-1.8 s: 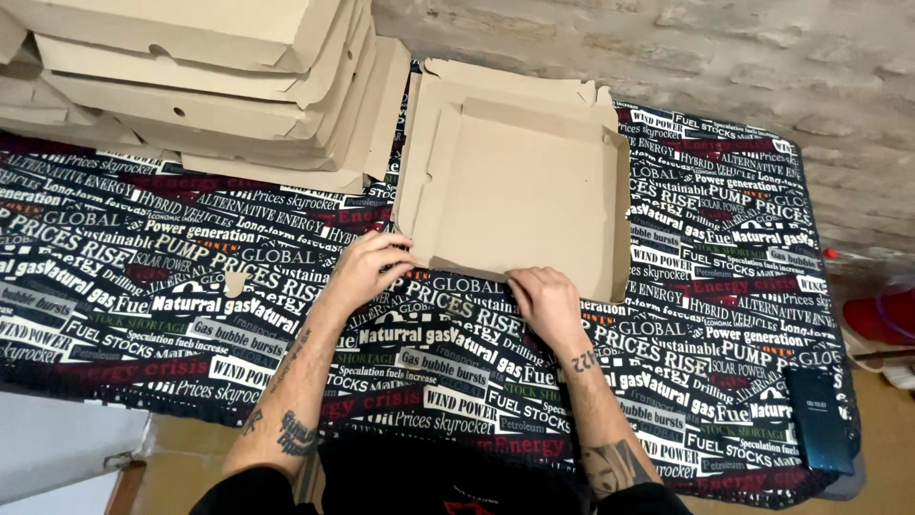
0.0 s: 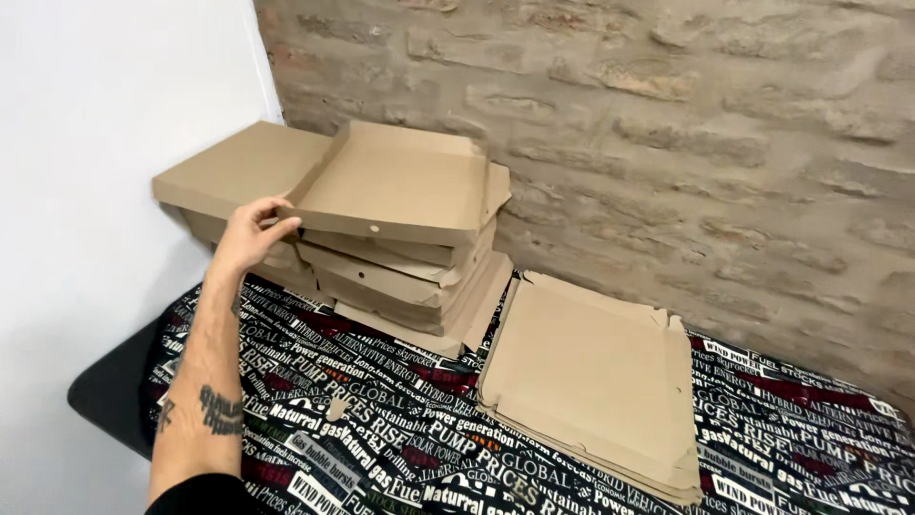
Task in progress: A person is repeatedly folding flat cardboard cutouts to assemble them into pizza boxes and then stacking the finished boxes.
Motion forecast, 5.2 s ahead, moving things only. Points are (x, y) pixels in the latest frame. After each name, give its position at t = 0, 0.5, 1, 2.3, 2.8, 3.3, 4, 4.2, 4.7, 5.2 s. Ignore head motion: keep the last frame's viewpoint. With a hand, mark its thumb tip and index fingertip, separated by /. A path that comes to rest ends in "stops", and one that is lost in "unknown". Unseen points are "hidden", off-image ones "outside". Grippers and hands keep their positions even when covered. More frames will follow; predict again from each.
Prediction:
cardboard pizza box lid: (389, 179) (457, 242) stops
cardboard pizza box tray: (589, 378) (589, 378) (589, 378) (589, 378) (589, 378) (597, 359) (601, 356) (605, 355) (594, 356) (608, 355)
left hand: (300, 224)/(291, 207) (441, 334)/(441, 318) (494, 402)/(496, 384) unknown

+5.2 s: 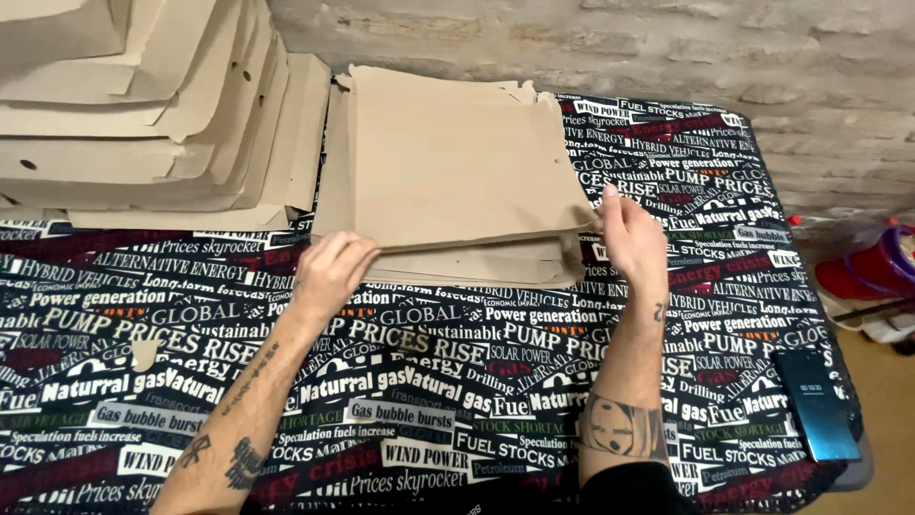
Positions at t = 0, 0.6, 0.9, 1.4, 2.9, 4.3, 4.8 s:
cardboard pizza box tray: (460, 162) (427, 165) (482, 189) (521, 186) (434, 177) (442, 181) (447, 172)
left hand: (379, 251)/(379, 250) (447, 304)/(453, 287) (389, 281)/(381, 236) (410, 276)/(414, 256) (320, 241)/(312, 203) (347, 244)/(343, 236) (364, 269)/(366, 259)
right hand: (607, 190)/(599, 211) (485, 261)/(494, 249) (579, 232)/(584, 209) (469, 271)/(469, 265) (492, 271)/(483, 279) (558, 206)/(557, 180) (449, 252)/(446, 252)

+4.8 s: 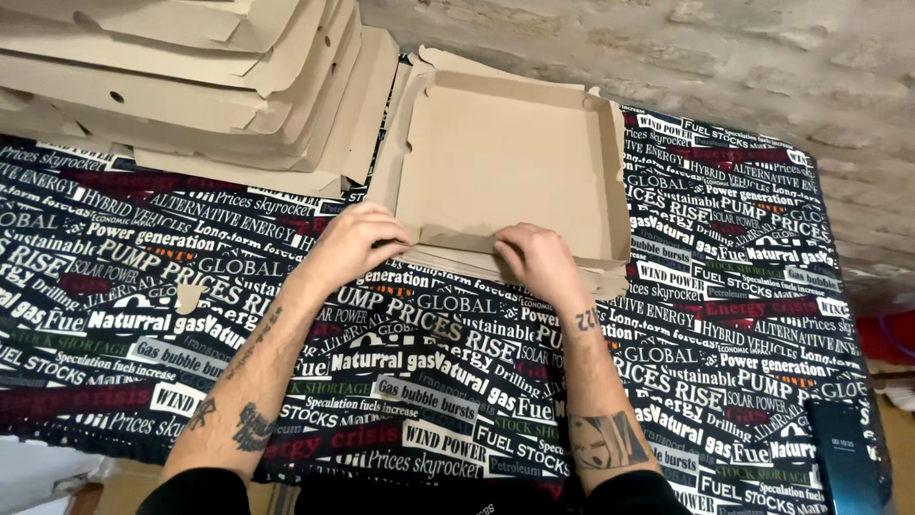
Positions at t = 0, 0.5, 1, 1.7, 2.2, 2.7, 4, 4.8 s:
cardboard pizza box lid: hidden hidden hidden outside (371, 66) (596, 138) (505, 225) (499, 277)
cardboard pizza box tray: (508, 169) (513, 174) (504, 180) (504, 187) (497, 240) (497, 240) hidden hidden
left hand: (408, 253)/(412, 244) (425, 253)/(429, 249) (268, 55)/(200, 10) (233, 3)/outside unknown
right hand: (494, 250)/(490, 248) (480, 262)/(476, 263) (460, 262)/(458, 256) (489, 254)/(492, 226) (635, 235)/(675, 167) (671, 304)/(672, 267) (599, 294)/(595, 292) (605, 371)/(603, 336)

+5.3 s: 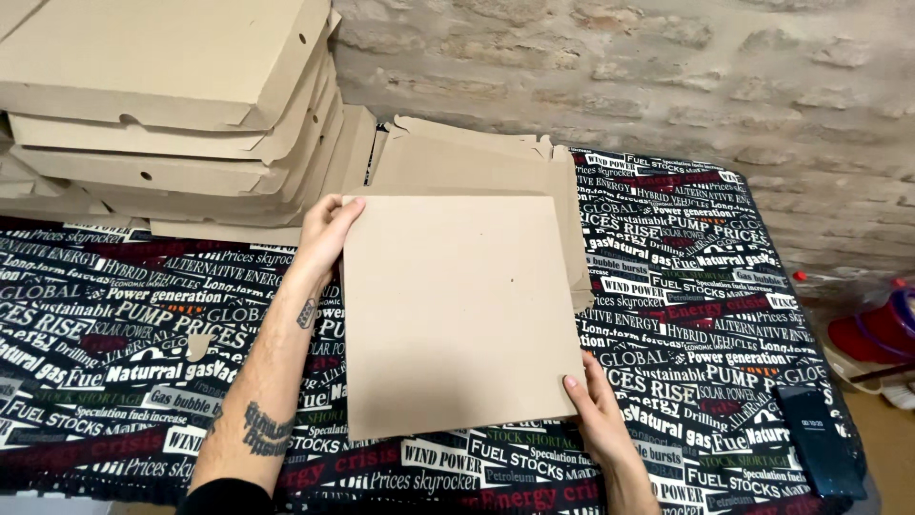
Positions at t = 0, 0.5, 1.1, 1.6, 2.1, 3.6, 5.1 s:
cardboard pizza box lid: (457, 310) (453, 308) (461, 304) (462, 304) (466, 305) (468, 241) outside
left hand: (361, 201)/(353, 214) (317, 197)/(343, 203) (320, 200)/(349, 192) (304, 192)/(351, 209) (360, 205)/(361, 180) (336, 341)/(316, 258) outside
right hand: (567, 379)/(566, 352) (570, 374)/(578, 343) (574, 376)/(581, 346) (572, 377)/(583, 345) (576, 377)/(580, 348) (579, 342)/(585, 300) (446, 345)/(437, 327)

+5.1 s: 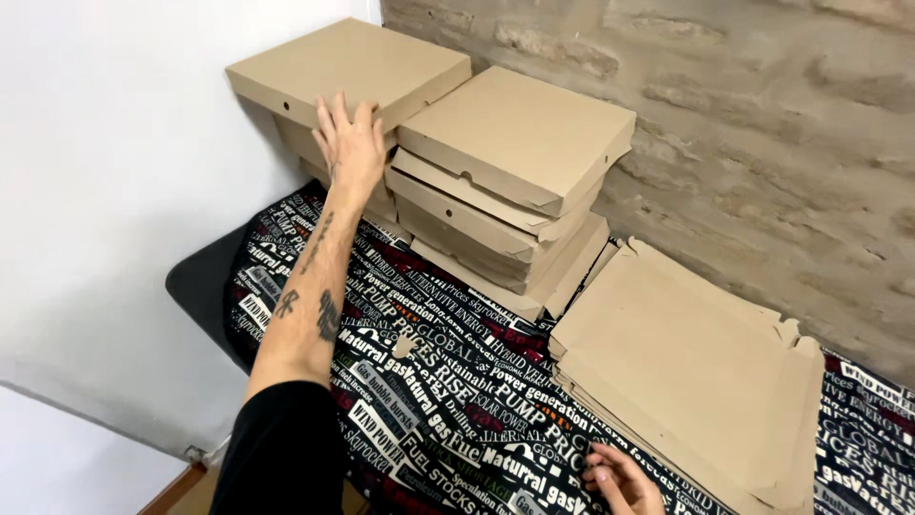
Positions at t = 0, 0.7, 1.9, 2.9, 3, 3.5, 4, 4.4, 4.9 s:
cardboard pizza box lid: (350, 72) (376, 62) (396, 101) (396, 101) (396, 101) (396, 101) hidden hidden hidden
left hand: (384, 121)/(379, 112) (368, 92)/(335, 97) (372, 148)/(342, 146) (551, 356)/(562, 351) (557, 354)/(560, 352) (567, 352)/(565, 345) (563, 328)/(581, 323) (581, 330)/(593, 330) (633, 448)/(620, 428)
right hand: (597, 473)/(594, 447) (585, 479)/(584, 451) (582, 479)/(579, 449) (674, 465)/(681, 450) (675, 465)/(680, 450) (657, 452)/(658, 437) (664, 448)/(666, 428) (664, 450)/(676, 426) (636, 489)/(652, 451)

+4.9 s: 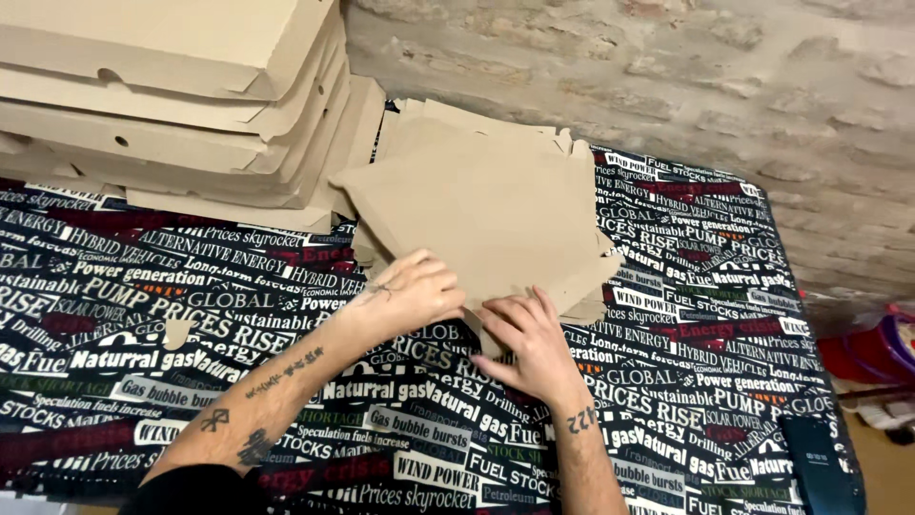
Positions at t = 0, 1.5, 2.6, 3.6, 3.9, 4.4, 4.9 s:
cardboard pizza box cutout: (475, 217) (509, 221) (493, 244) (518, 225) (512, 227) (487, 215) (509, 221)
left hand: (462, 315)/(448, 302) (415, 329)/(430, 301) (381, 256)/(397, 230) (401, 276)/(431, 261) (404, 252)/(431, 245) (431, 276)/(424, 267) (404, 312)/(420, 284)
right hand: (473, 351)/(476, 313) (517, 307)/(522, 303) (561, 313)/(552, 315) (519, 315)/(500, 306) (515, 320)/(499, 322) (554, 300)/(560, 271) (560, 301)/(561, 300)

